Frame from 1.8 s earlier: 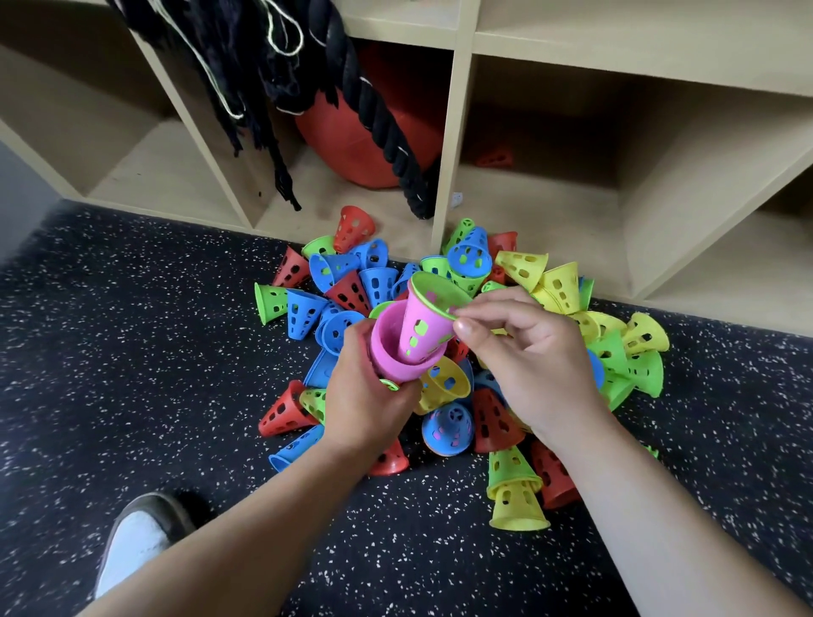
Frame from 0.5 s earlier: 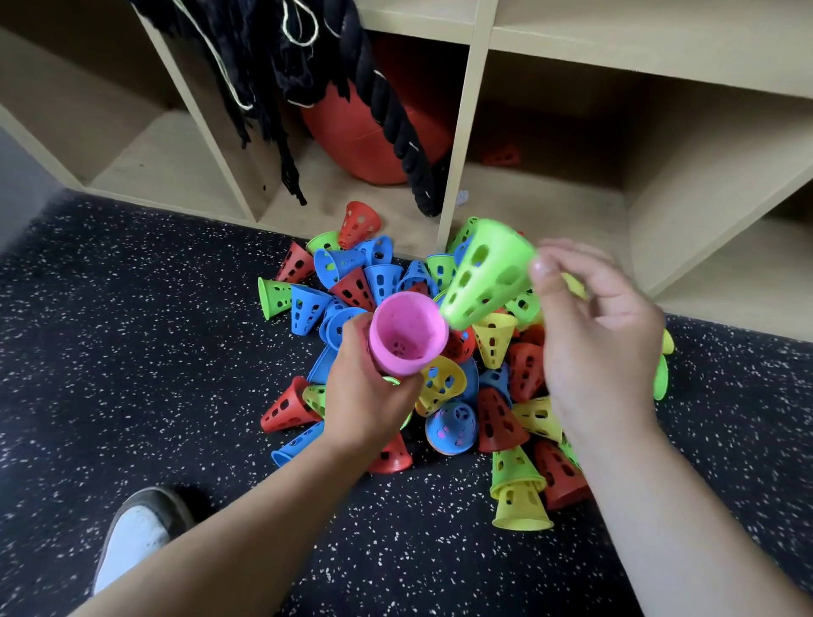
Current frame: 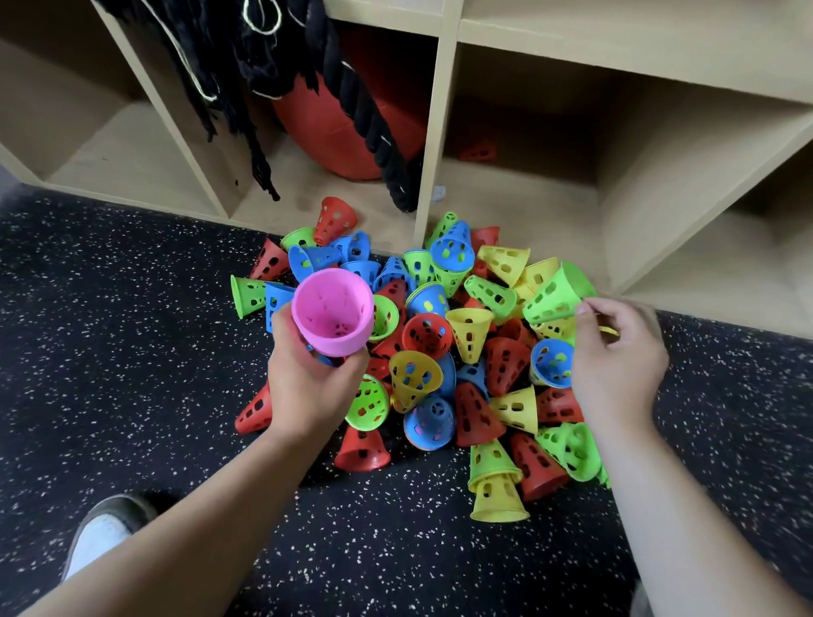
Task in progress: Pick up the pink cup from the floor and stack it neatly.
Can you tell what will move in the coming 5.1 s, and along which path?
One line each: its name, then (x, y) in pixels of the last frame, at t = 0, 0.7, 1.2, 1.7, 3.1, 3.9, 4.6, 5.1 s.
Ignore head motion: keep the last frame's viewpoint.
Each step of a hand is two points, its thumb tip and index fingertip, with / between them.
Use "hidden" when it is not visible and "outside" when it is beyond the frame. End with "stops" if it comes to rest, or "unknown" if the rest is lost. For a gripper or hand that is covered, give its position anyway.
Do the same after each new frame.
stack of pink cups: (333, 312) (385, 335) (384, 321) (258, 282) (294, 317) (357, 357) (345, 330) (344, 333)
green cup: (559, 295) (617, 394) (589, 442) (570, 453) (561, 465) stops
pink cup: hidden hidden hidden hidden (437, 417) (412, 338) hidden hidden
nested blue cups: hidden hidden hidden hidden (404, 441) (404, 441) (422, 430) (443, 427)
left hand: (362, 345)/(318, 308) (408, 372)/(369, 332) (413, 361)/(368, 316) (295, 316)/(239, 288) (322, 352)/(272, 314) (391, 385)/(352, 332) (363, 369)/(324, 321) (361, 371)/(323, 322)
right hand: (589, 309)/(586, 304) (634, 409)/(632, 404) (586, 467)/(593, 460) (565, 435)/(565, 424) (442, 411)/(455, 394) (420, 339)/(421, 341) (433, 400)/(452, 400) (434, 460)/(453, 419)

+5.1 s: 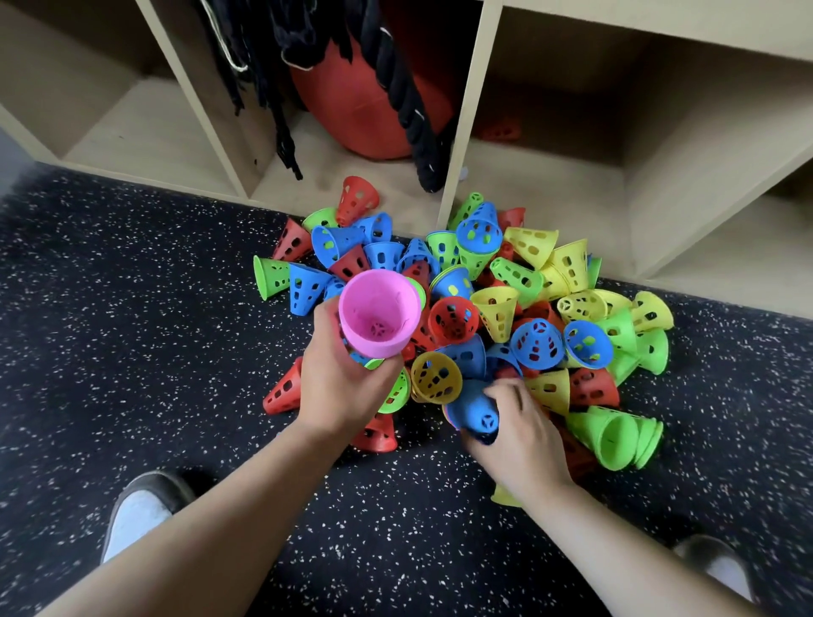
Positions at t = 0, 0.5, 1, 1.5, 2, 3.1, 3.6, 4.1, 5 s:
stack of pink cups: (380, 313) (384, 310) (385, 312) (384, 312) (384, 310) (390, 308) (413, 310) (389, 289) (343, 286)
nested blue cups: (473, 408) (455, 487) (461, 488) (456, 485) (440, 451) (430, 343) stops
pink cup: hidden hidden (464, 460) (461, 461) hidden (503, 300) (426, 267) hidden hidden
red cup: hidden hidden (468, 443) (461, 449) (446, 419) (527, 276) (456, 230) (547, 200) (460, 310)
stack of yellow cups: hidden (464, 434) (482, 407) (481, 399) stops
left hand: (396, 351)/(360, 301) (401, 351)/(364, 299) (402, 352)/(363, 302) (402, 353)/(362, 302) (401, 352)/(363, 300) (411, 343)/(372, 293) (430, 329)/(398, 280) (407, 325)/(368, 282) (369, 322)/(325, 284)
right hand: (464, 441)/(484, 401) (455, 460)/(462, 422) (489, 401)/(492, 397) (479, 428)/(483, 432) (457, 432)/(457, 434) (527, 283)/(532, 287) (446, 282)/(461, 267) (581, 195)/(580, 201) (516, 358)/(513, 353)

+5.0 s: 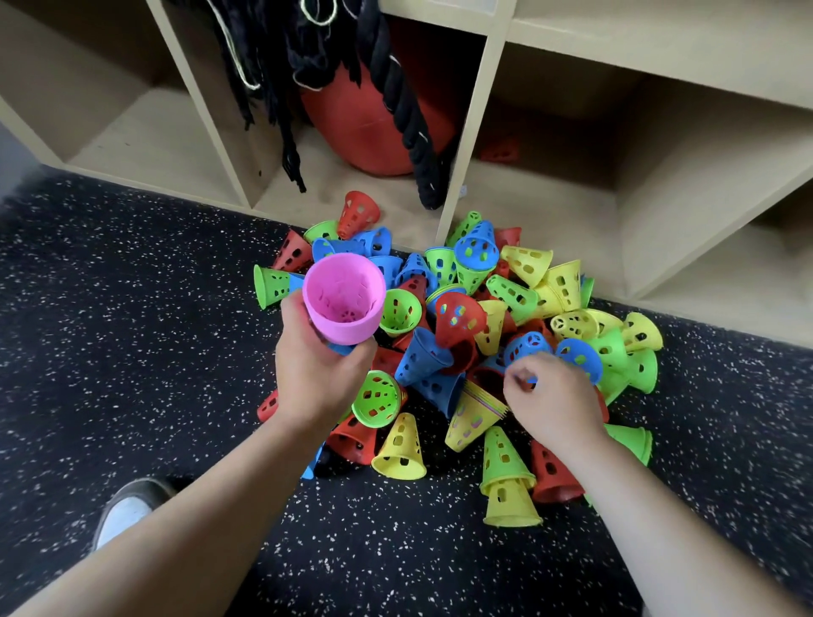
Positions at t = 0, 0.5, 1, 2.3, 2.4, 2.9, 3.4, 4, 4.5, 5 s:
stack of pink cups: (344, 299) (353, 310) (361, 309) (390, 318) (386, 316) (373, 302) (407, 305) (425, 307) (391, 307) (369, 293)
stack of yellow cups: (474, 416) (477, 400) (552, 297) (460, 238) (475, 224) (638, 261) (617, 285) (603, 286) (545, 300) (481, 322)
pink cup: hidden hidden (527, 311) (408, 281) (410, 289) hidden hidden hidden hidden hidden
green cup: hidden hidden hidden (442, 263) (450, 255) (599, 285) (579, 307) (538, 308) stops
left hand: (368, 335)/(327, 297) (374, 347)/(334, 305) (383, 348)/(342, 300) (415, 332)/(379, 279) (410, 336)/(374, 285) (398, 338)/(358, 300) (427, 342)/(393, 298) (449, 342)/(415, 302) (419, 343)/(377, 301) (391, 330)/(351, 289)
right hand: (510, 374)/(507, 369) (492, 393)/(498, 388) (543, 307)/(549, 304) (454, 255)/(470, 258) (469, 240)/(483, 247) (621, 267)/(638, 275) (616, 282)/(628, 287) (624, 293)/(638, 285) (581, 294)/(573, 282) (501, 295)/(478, 296)

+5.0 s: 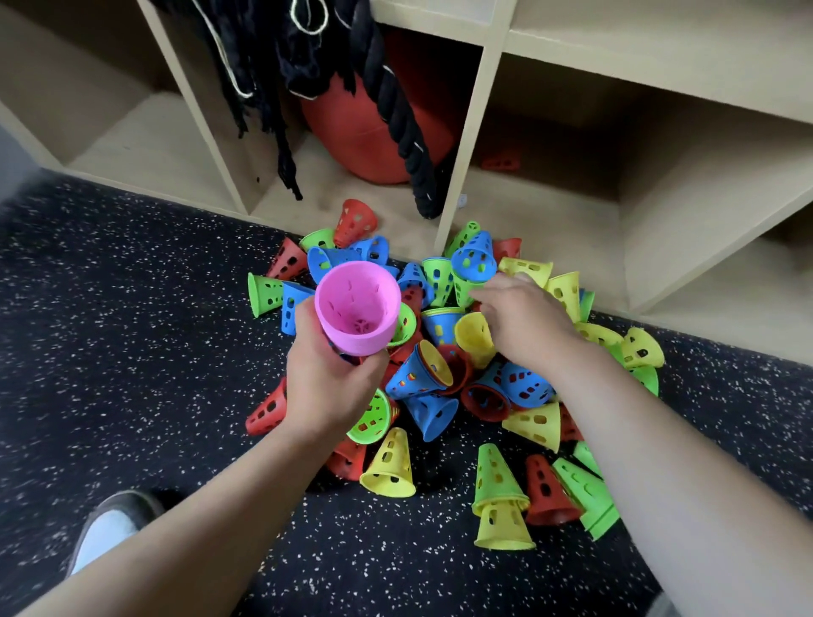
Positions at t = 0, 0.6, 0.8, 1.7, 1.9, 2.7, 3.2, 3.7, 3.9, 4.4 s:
stack of pink cups: (358, 308) (267, 309) (232, 303) (273, 328) (310, 321) (599, 267) outside outside outside outside
left hand: (381, 346)/(340, 303) (295, 345)/(250, 308) (264, 338)/(214, 303) (307, 362)/(259, 320) (341, 362)/(303, 312) (613, 330)/(609, 250) (723, 8)/outside outside outside outside
right hand: (496, 310)/(473, 310) (472, 340)/(451, 337) (487, 339)/(463, 335) (631, 335)/(600, 324) (657, 343)/(644, 324) (729, 360)/(763, 156) (736, 35)/outside outside outside outside

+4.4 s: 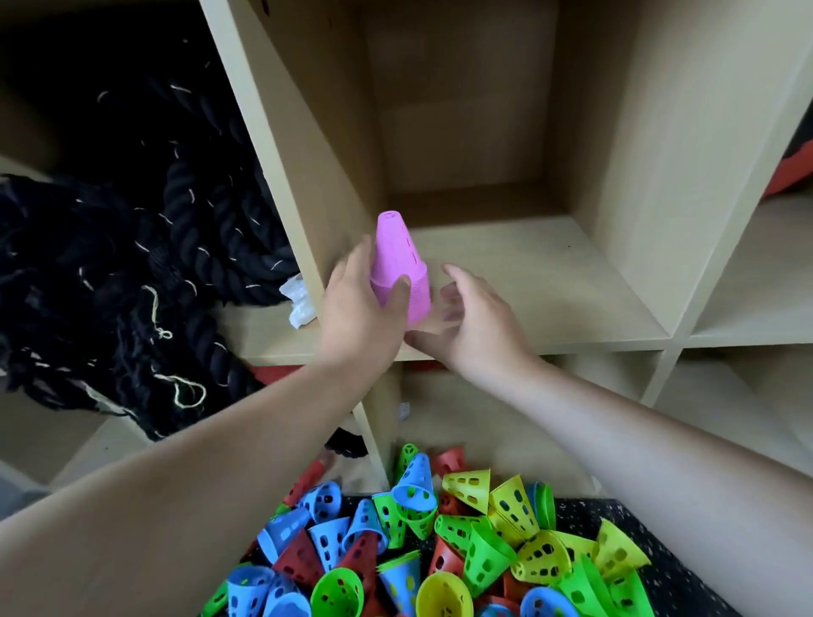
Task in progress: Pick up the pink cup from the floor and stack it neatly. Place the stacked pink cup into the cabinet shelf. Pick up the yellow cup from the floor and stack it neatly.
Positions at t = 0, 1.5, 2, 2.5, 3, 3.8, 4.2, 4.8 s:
stack of pink cups: (399, 267) (403, 311) stops
stack of yellow cups: (443, 597) (443, 597) (445, 600) (447, 604) (453, 590) (453, 588) (454, 567) (466, 548)
yellow cup: hidden (380, 612) outside (522, 580) (521, 559) hidden hidden hidden
yellow cup: (513, 505) (513, 505) (513, 505) (513, 505) (513, 505) (513, 505) (527, 515) hidden
left hand: (400, 276)/(378, 249) outside outside outside/(424, 559) outside/(436, 558) outside/(435, 561) (487, 606)/(433, 532) (499, 585)/(446, 532)
right hand: (401, 335)/(437, 269) outside/(518, 610) outside/(440, 598) (546, 603)/(539, 596) (556, 581)/(549, 569) (516, 490)/(505, 452) (537, 505)/(533, 502) (553, 528)/(544, 516)

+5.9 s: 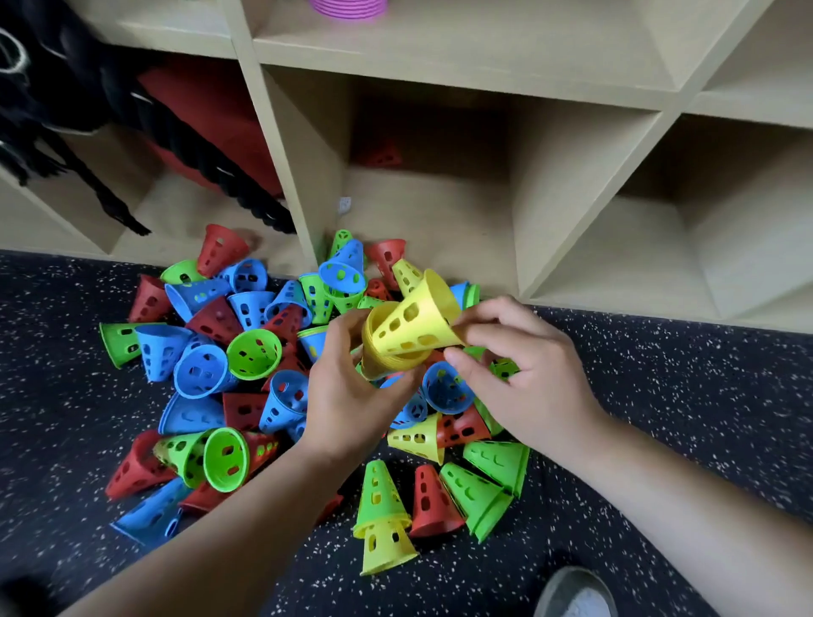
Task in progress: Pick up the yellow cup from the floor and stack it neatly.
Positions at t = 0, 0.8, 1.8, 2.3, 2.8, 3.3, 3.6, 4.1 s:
stack of yellow cups: (389, 341) (410, 343) (411, 341) (412, 333) (400, 331) (398, 332) (388, 329) (378, 311)
yellow cup: (522, 338) (522, 338) (522, 308) (417, 324) hidden hidden hidden hidden
yellow cup: (483, 333) (483, 333) (483, 333) (483, 333) (490, 318) (419, 304) hidden hidden
left hand: (424, 368)/(379, 315) (436, 373)/(390, 319) (437, 371)/(390, 319) (438, 363)/(389, 313) (423, 360)/(380, 314) (432, 355)/(384, 309) (411, 356)/(365, 310) (402, 343)/(358, 297)
right hand: (449, 353)/(453, 341) (538, 336)/(553, 316) (542, 311)/(540, 306) (496, 313)/(489, 298) (503, 317)/(500, 314) (441, 329)/(437, 317) (465, 297)/(460, 290) (436, 301)/(433, 283)

